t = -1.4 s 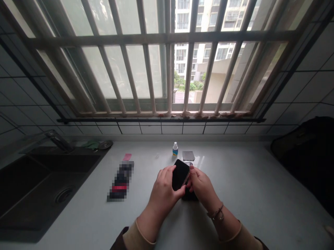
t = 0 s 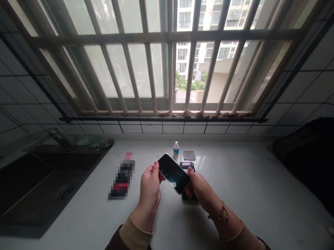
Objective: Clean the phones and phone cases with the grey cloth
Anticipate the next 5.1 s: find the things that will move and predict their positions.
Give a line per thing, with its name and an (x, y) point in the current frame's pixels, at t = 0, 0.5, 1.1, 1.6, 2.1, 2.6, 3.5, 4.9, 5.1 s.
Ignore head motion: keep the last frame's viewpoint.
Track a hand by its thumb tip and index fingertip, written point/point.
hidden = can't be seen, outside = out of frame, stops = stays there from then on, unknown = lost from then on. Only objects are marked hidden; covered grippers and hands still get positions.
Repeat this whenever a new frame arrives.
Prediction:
black smartphone in clear case: (174, 174) (175, 174) (171, 167) (171, 167) (172, 167) (175, 185) (167, 177) (168, 181) (168, 181)
left hand: (160, 161)/(162, 166) (164, 162)/(165, 165) (158, 161)/(161, 163) (158, 161)/(160, 163) (164, 164)/(161, 163) (171, 166)/(165, 163) (173, 180)/(162, 165) (174, 178)/(161, 170) (163, 162)/(156, 156)
right hand: (188, 167)/(182, 186) (189, 166)/(187, 181) (183, 170)/(183, 181) (184, 171)/(185, 187) (183, 171)/(183, 187) (178, 178)/(174, 181) (174, 197)/(172, 171) (183, 184)/(186, 179) (181, 182)/(186, 177)

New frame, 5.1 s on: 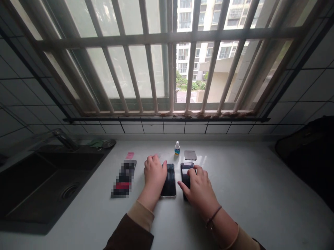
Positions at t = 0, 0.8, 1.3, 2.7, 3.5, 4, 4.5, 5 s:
small white bottle with blue label: (177, 149) (177, 149) (178, 149) (183, 171) (179, 167) (167, 147) (168, 152) (168, 151)
left hand: (164, 162)/(158, 156) (172, 141)/(172, 141) (180, 142)/(180, 141) (185, 170)/(176, 158) (182, 165)/(176, 159) (171, 150)/(169, 146) (171, 155)/(170, 150) (170, 157)/(170, 153)
right hand: (183, 182)/(188, 177) (183, 179)/(185, 179) (183, 178)/(185, 179) (184, 178)/(182, 166) (183, 177)/(184, 167) (184, 177)/(183, 174) (185, 177)/(184, 179) (184, 177)/(184, 180)

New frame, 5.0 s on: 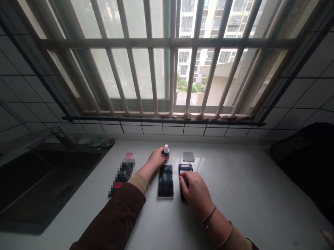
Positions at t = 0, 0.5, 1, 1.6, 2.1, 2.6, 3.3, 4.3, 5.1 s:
left hand: (168, 157)/(168, 153) (166, 163)/(161, 153) (174, 189)/(167, 172) (174, 186)/(165, 171) (166, 179)/(163, 170) (129, 191)/(118, 183) (126, 190)/(118, 186) stops
right hand: (182, 178)/(181, 181) (182, 178)/(182, 180) (182, 184)/(184, 174) (182, 183)/(184, 173) (183, 182)/(185, 172) stops

